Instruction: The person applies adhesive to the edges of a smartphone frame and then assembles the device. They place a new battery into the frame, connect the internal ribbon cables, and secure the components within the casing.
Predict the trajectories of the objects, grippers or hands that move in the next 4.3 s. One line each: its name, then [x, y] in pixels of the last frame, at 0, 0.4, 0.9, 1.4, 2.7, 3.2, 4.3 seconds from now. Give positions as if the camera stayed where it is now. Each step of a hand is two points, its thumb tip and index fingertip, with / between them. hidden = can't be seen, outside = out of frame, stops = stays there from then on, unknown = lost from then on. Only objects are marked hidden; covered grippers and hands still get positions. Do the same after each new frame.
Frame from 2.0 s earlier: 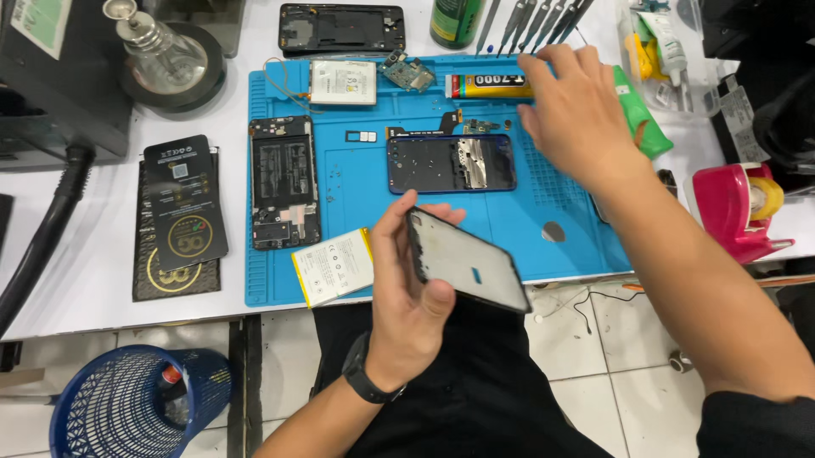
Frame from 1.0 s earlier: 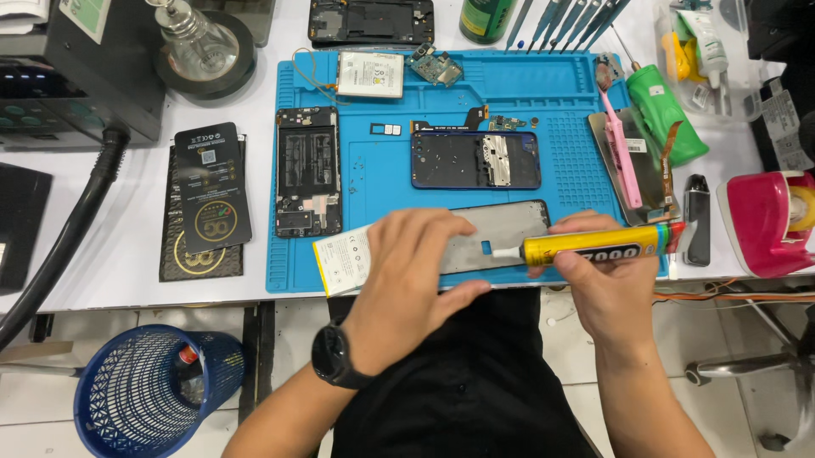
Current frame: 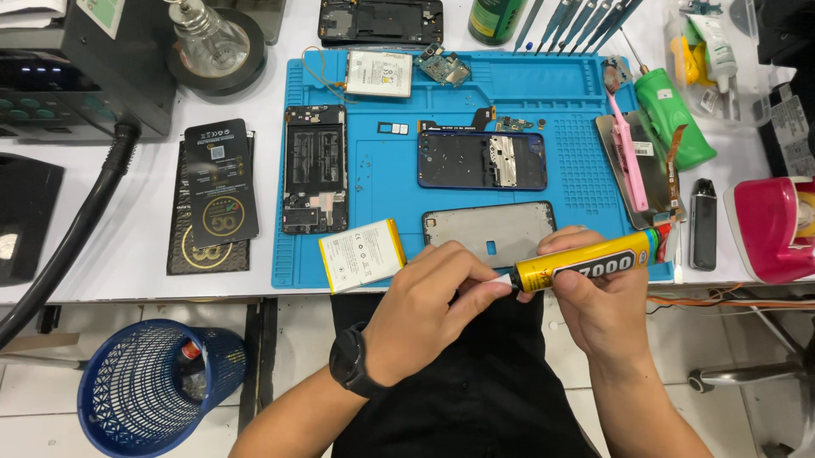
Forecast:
yellow T-7000 glue tube: [587, 261] [645, 242] [659, 229] [658, 227] [660, 269] [640, 285] [626, 281]
black-rimmed gray phone frame: [489, 235] [489, 235] [489, 235] [489, 235] [448, 183] [438, 190] [433, 190]
small white glue cap: [502, 280] [434, 185] [384, 114] hidden [370, 99] stops
left hand: [504, 291]/[492, 285] [469, 260]/[460, 265] [374, 111]/[368, 113] [401, 128]/[393, 124] [377, 188]/[498, 167] [363, 212]/[503, 185] [364, 219]/[495, 187]
right hand: [557, 277]/[547, 252] [622, 249]/[603, 230] [642, 229]/[617, 213] [651, 227]/[624, 211] [604, 303]/[580, 255] [579, 322]/[561, 269] [563, 310]/[556, 266]

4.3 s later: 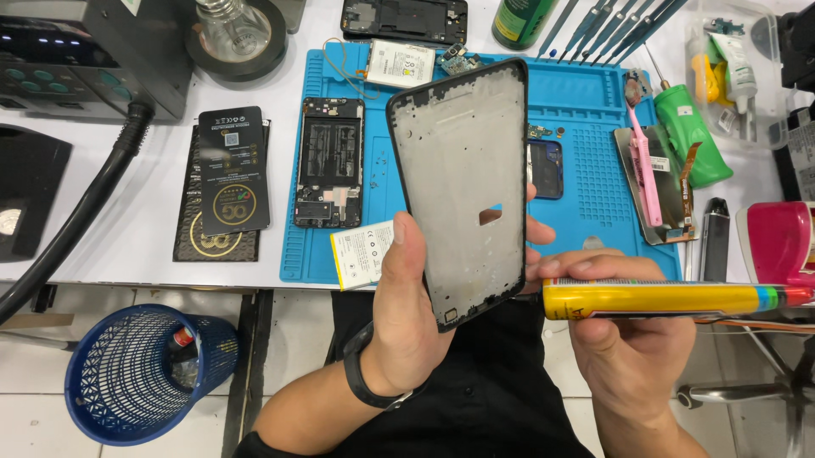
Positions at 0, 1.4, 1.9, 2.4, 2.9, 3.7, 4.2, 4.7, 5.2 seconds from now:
yellow T-7000 glue tube: [660, 299] [661, 289] [662, 286] [669, 285] [681, 278] [704, 263] [715, 256] [730, 243] [748, 227]
black-rimmed gray phone frame: [463, 193] [473, 202] [479, 206] [487, 214] [499, 225] [516, 241] [522, 250] [527, 261] [532, 270]
left hand: [396, 219]/[525, 194] [414, 222]/[498, 180] [423, 226]/[503, 193] [437, 238]/[512, 201] [447, 248]/[509, 195] [477, 261]/[531, 199] [482, 267]/[536, 214] [494, 276]/[542, 217] [498, 283]/[553, 241]
right hand: [589, 324]/[580, 278] [587, 308]/[583, 267] [586, 307]/[586, 266] [589, 305]/[588, 260] [600, 299]/[601, 253] [626, 285]/[622, 239] [639, 272]/[634, 231] [652, 253]/[650, 207] [682, 243]/[680, 191]

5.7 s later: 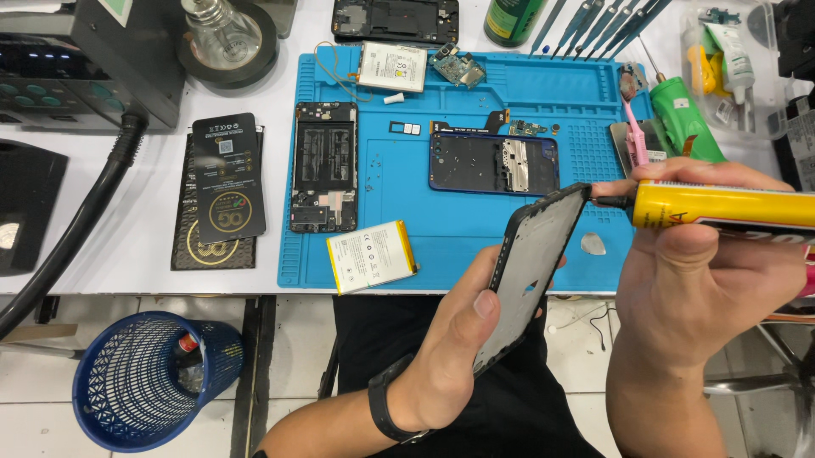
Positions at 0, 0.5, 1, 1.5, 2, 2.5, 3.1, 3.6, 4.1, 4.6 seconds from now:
yellow T-7000 glue tube: [751, 212] [748, 203] [630, 180] [656, 149] [673, 249] [640, 283] [633, 288] [633, 284] [640, 274] [661, 261]
black-rimmed gray phone frame: [526, 275] [525, 278] [506, 309] [550, 310] [433, 205] [409, 211] [412, 212] [416, 216] [435, 226] [455, 237]
left hand: [489, 288]/[547, 239] [486, 285]/[545, 246] [564, 368]/[464, 246] [488, 253]/[577, 252] [375, 228]/[475, 180] [344, 247]/[466, 191] [354, 254]/[466, 191] [365, 254]/[469, 195] [387, 260]/[479, 200] [409, 273]/[441, 213]
right hand: [687, 234]/[686, 173] [689, 226]/[678, 163] [668, 188]/[592, 184] [671, 175]/[592, 178] [637, 289]/[590, 244] [574, 320]/[561, 264] [560, 317]/[556, 264] [558, 312]/[554, 259] [559, 294]/[563, 248] [572, 286]/[577, 231]

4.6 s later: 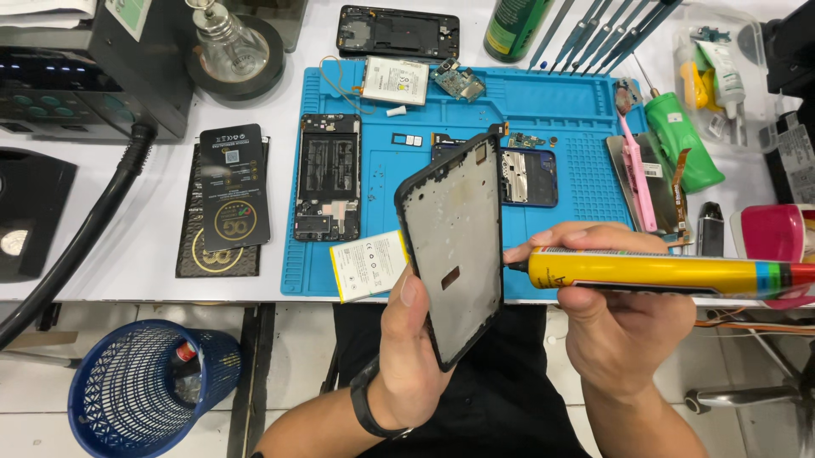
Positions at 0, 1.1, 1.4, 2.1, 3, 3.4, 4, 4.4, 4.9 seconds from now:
yellow T-7000 glue tube: [653, 272] [712, 252] [724, 247] [741, 236] [748, 269] [736, 269] stops
black-rimmed gray phone frame: [456, 248] [500, 280] [505, 286] [512, 296] [506, 327] [508, 330] [504, 327] stops
left hand: [411, 282]/[442, 225] [465, 299]/[510, 223] [476, 303]/[519, 231] [474, 306]/[526, 241] [448, 309]/[549, 300] [449, 311]/[557, 302] [446, 310]/[544, 294] [447, 310]/[537, 286] [439, 311]/[534, 284]
right hand: [569, 296]/[574, 243] [620, 272]/[629, 220] [633, 267]/[641, 213] [658, 254]/[658, 197] [668, 283]/[705, 222] [649, 279]/[679, 220] [653, 276]/[686, 220] [653, 279]/[685, 224] [650, 270]/[684, 217]

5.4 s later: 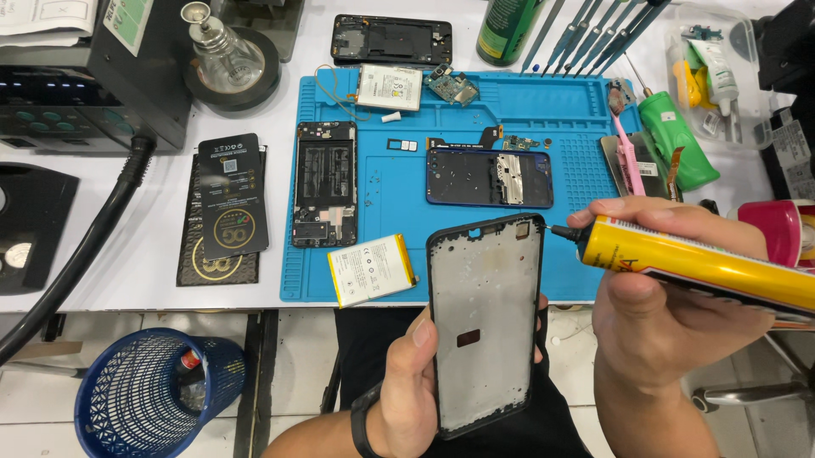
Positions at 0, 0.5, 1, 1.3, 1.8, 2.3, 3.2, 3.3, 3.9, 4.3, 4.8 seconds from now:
yellow T-7000 glue tube: [709, 265] [711, 264] [709, 272] [710, 264] [720, 257] [717, 257] [712, 208] [705, 212] [693, 215] [734, 254] [707, 259]
black-rimmed gray phone frame: [485, 324] [487, 328] [482, 326] [485, 330] [489, 328] [486, 327] [488, 333] [486, 333] [471, 300] [514, 254] [499, 254]
left hand: [430, 318]/[518, 280] [429, 321]/[521, 282] [423, 310]/[517, 275] [428, 322]/[519, 281] [439, 331]/[514, 284] [435, 329]/[517, 282] [429, 321]/[528, 287] [426, 316]/[530, 288] [419, 283]/[502, 247] [527, 292]/[466, 211] [488, 290]/[440, 237]
right hand: [623, 272]/[654, 222] [631, 274]/[654, 221] [623, 285]/[660, 223] [631, 280]/[659, 220] [650, 288]/[666, 217] [651, 286]/[652, 219] [681, 248]/[634, 188] [679, 253]/[634, 195] [708, 248]/[634, 212] [711, 254]/[685, 228] [697, 263]/[666, 243]

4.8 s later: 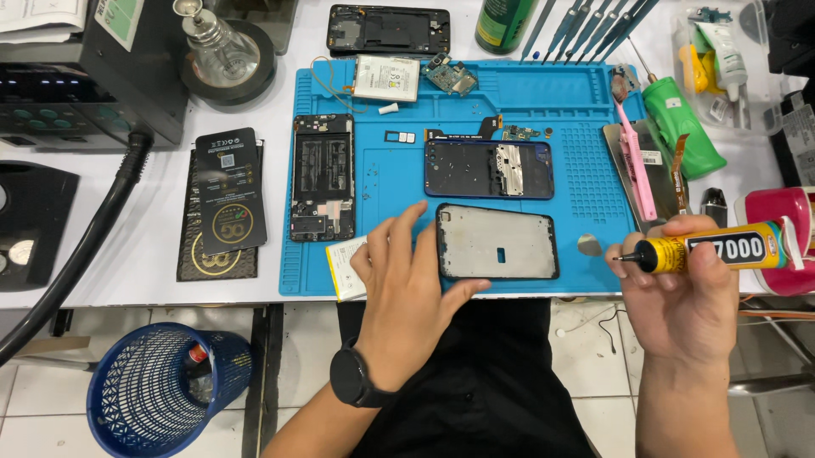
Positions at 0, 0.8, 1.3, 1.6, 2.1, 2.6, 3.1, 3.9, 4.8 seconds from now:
yellow T-7000 glue tube: [713, 249] [692, 243] [676, 242] [665, 238] [673, 226] [673, 239] [674, 244] [637, 268] [637, 259]
small white glue cap: [387, 108] [387, 108] [396, 111] [400, 113] [514, 236] [507, 272] [504, 270] [499, 285] [510, 289]
left hand: [488, 283]/[440, 229] [394, 170]/[386, 147] [362, 113]/[380, 118] [393, 107]/[387, 112] [505, 243]/[499, 236] [513, 277]/[508, 269] [508, 275]/[507, 267] [506, 288]/[497, 279] [519, 308]/[514, 250]
right hand: [703, 253]/[671, 233] [675, 262]/[647, 221] [661, 268]/[622, 231] [649, 265]/[614, 233] [639, 260]/[592, 221] [646, 276]/[599, 227] [644, 282]/[596, 230] [578, 308]/[556, 255] [578, 298]/[553, 249]

